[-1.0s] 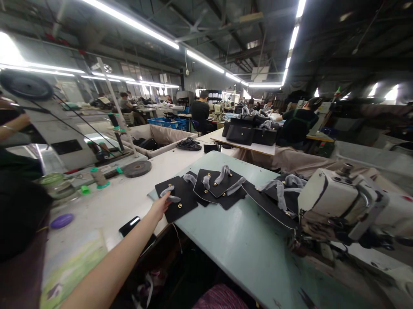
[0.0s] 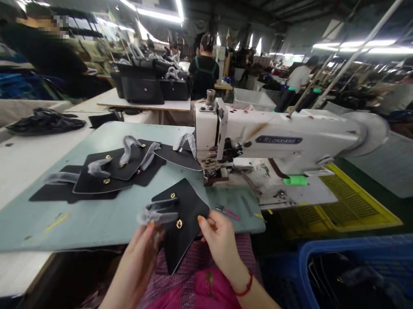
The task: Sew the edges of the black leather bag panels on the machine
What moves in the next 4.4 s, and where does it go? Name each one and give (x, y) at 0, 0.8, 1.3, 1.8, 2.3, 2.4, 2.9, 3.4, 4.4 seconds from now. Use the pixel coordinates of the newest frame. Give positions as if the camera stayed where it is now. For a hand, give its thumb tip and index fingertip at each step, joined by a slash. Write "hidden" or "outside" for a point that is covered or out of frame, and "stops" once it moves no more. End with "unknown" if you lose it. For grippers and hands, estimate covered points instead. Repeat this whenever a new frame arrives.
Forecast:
black leather bag panel with plastic-wrapped handle: (181, 220) (169, 193) (187, 172) (188, 178) (188, 179) (187, 179) (186, 177) (183, 176) (172, 169)
left hand: (154, 225)/(155, 217) (176, 201)/(172, 201) (193, 171)/(191, 171) (195, 169)/(192, 170) (195, 174)/(196, 177) (195, 176)/(195, 179) (195, 176)/(195, 178) (194, 174)/(194, 178) (195, 182)/(194, 182)
right hand: (199, 217)/(203, 229) (195, 209)/(191, 231) (204, 178)/(200, 192) (205, 177)/(199, 191) (205, 177)/(200, 190) (204, 178)/(199, 191) (203, 179)/(198, 194) (201, 177)/(192, 187) (204, 177)/(203, 193)

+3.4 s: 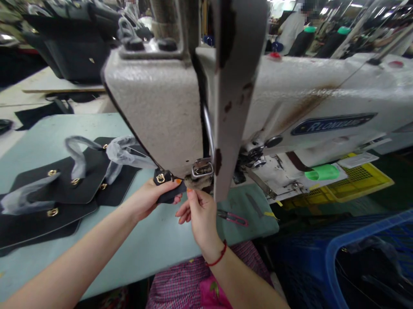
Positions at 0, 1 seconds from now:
black leather bag panel with plastic-wrapped handle: (166, 185) (148, 182)
left hand: (181, 185)/(181, 188) (183, 198)/(182, 194)
right hand: (191, 187)/(181, 204) (195, 188)/(197, 213)

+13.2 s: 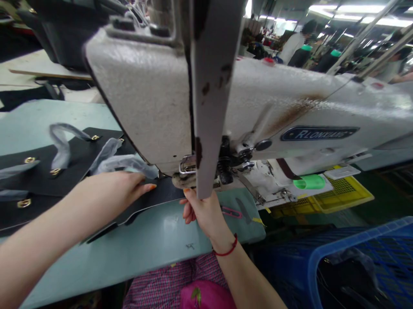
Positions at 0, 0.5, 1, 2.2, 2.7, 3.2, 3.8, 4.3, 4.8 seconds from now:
black leather bag panel with plastic-wrapped handle: (139, 199) (138, 196) (133, 195) (135, 219) (133, 224) (174, 250) (180, 245) (179, 258) (179, 258)
right hand: (185, 185)/(181, 206) (184, 186)/(184, 205) (190, 206)/(186, 218) (188, 199)/(174, 203) (173, 191)/(173, 209) (181, 196)/(188, 210) (189, 235)/(190, 241) (189, 242)/(186, 242) (189, 240)/(192, 256)

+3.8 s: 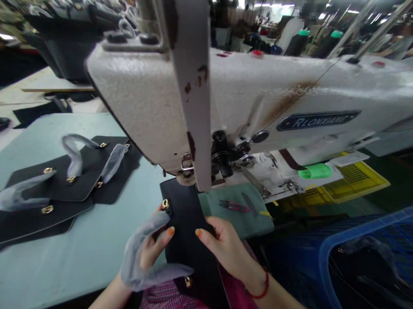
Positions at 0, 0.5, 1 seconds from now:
black leather bag panel with plastic-wrapped handle: (190, 240) (190, 252) (190, 253)
right hand: (197, 230)/(199, 236) (198, 237)/(195, 237) (198, 235)/(202, 250)

